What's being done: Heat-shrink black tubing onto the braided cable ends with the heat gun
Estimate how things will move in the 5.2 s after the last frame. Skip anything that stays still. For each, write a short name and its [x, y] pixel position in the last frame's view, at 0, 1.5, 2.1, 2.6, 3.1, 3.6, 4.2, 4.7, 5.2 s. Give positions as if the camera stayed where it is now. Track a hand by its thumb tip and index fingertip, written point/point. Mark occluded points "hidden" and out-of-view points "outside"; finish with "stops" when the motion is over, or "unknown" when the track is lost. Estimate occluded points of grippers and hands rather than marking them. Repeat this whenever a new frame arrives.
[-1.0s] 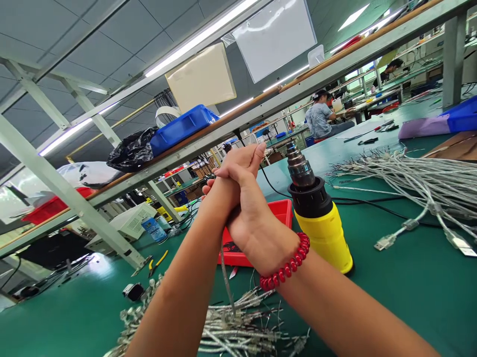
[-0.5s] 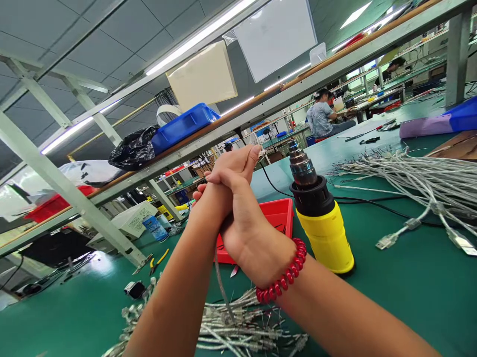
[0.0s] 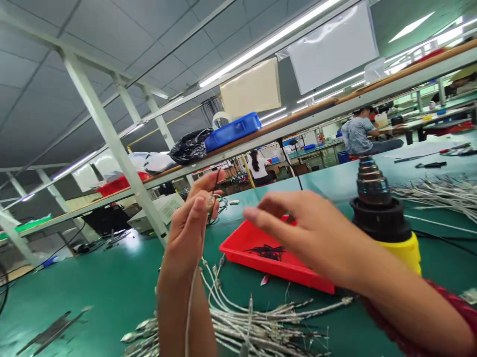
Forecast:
silver braided cable: [191, 293] [178, 317] [181, 336] [177, 326] [180, 322] [186, 323] [199, 317] [210, 294] [193, 314]
left hand: [203, 197]/[219, 222] [225, 215]/[233, 246] [250, 245]/[264, 281] [239, 230]/[251, 249] [240, 227]/[250, 244] [240, 218]/[252, 239] [250, 218]/[257, 225] [242, 208]/[242, 224] [231, 220]/[225, 238]
right hand: [240, 230]/[261, 235] [221, 242]/[231, 226] [235, 230]/[262, 247] [237, 224]/[243, 233] [235, 217]/[247, 223] [240, 214]/[250, 213] [243, 214]/[246, 210] [219, 304]/[228, 295] [223, 229]/[231, 226]

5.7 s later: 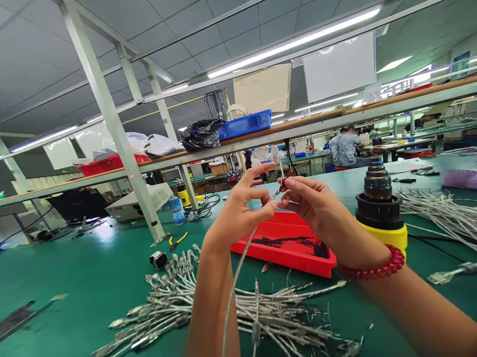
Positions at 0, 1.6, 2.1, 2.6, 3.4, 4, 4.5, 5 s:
silver braided cable: [236, 278] [284, 221] outside hidden hidden hidden hidden hidden
silver braided cable: hidden hidden hidden hidden [238, 256] [210, 220] [201, 210] [204, 212]
left hand: [276, 202]/[269, 217] [206, 169]/[241, 165] [211, 170]/[235, 167] [226, 173]/[238, 170] [274, 203]/[275, 212] [221, 177]/[217, 194] [166, 166]/[194, 184] [184, 173]/[196, 185]
right hand: [285, 181]/[283, 184] [286, 209]/[285, 247] [476, 104]/outside [303, 247]/[307, 243] [246, 249]/[253, 257] [271, 231]/[276, 219] [283, 252]/[278, 245] [286, 257]/[279, 261]

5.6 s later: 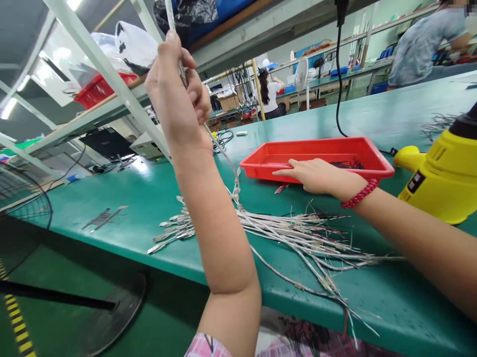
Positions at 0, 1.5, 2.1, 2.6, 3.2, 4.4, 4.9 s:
silver braided cable: [205, 125] [258, 159] [260, 163] [268, 171] [288, 156] [295, 171] [296, 173]
black heat-shrink tubing piece: hidden hidden [301, 143] [365, 26] outside outside outside
left hand: [158, 35]/[189, 68] [292, 53]/[290, 66] [286, 36]/[291, 65] [333, 34]/[317, 79] [333, 16]/[320, 52] outside/[341, 27] outside/[342, 29]
right hand: [300, 175]/[273, 172] [310, 187]/[307, 189] [300, 149]/[298, 154] [376, 1]/[366, 7] outside unknown

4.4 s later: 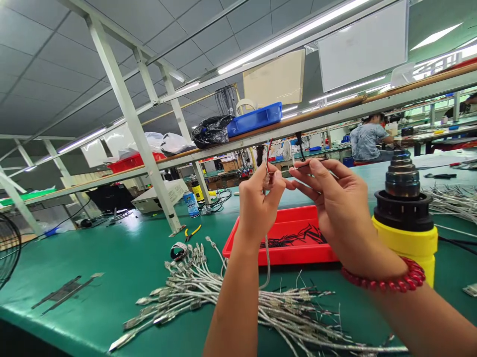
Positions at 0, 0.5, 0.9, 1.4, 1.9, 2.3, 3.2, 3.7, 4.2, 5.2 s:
silver braided cable: [268, 253] [268, 254] [272, 252] [261, 256] [248, 247] [255, 242] [263, 243] [258, 249] [252, 250] [250, 251]
black heat-shrink tubing piece: [301, 165] [301, 167] [301, 167] [293, 192] [322, 170] [306, 168] [292, 180] stops
left hand: [282, 172]/[282, 182] [283, 173]/[283, 182] [269, 168]/[282, 192] [266, 159]/[270, 205] [300, 188]/[306, 191] [300, 182]/[301, 198] [294, 177]/[295, 190] [292, 177]/[289, 196] [291, 178]/[285, 195] [288, 181]/[281, 198]
right hand: [309, 160]/[310, 167] [310, 159]/[310, 166] [292, 171]/[295, 169] [323, 153]/[287, 168] [308, 169]/[310, 180] [300, 170]/[308, 140] [286, 181]/[280, 179] [290, 177]/[291, 176] [299, 167]/[294, 173] [292, 171]/[293, 175]

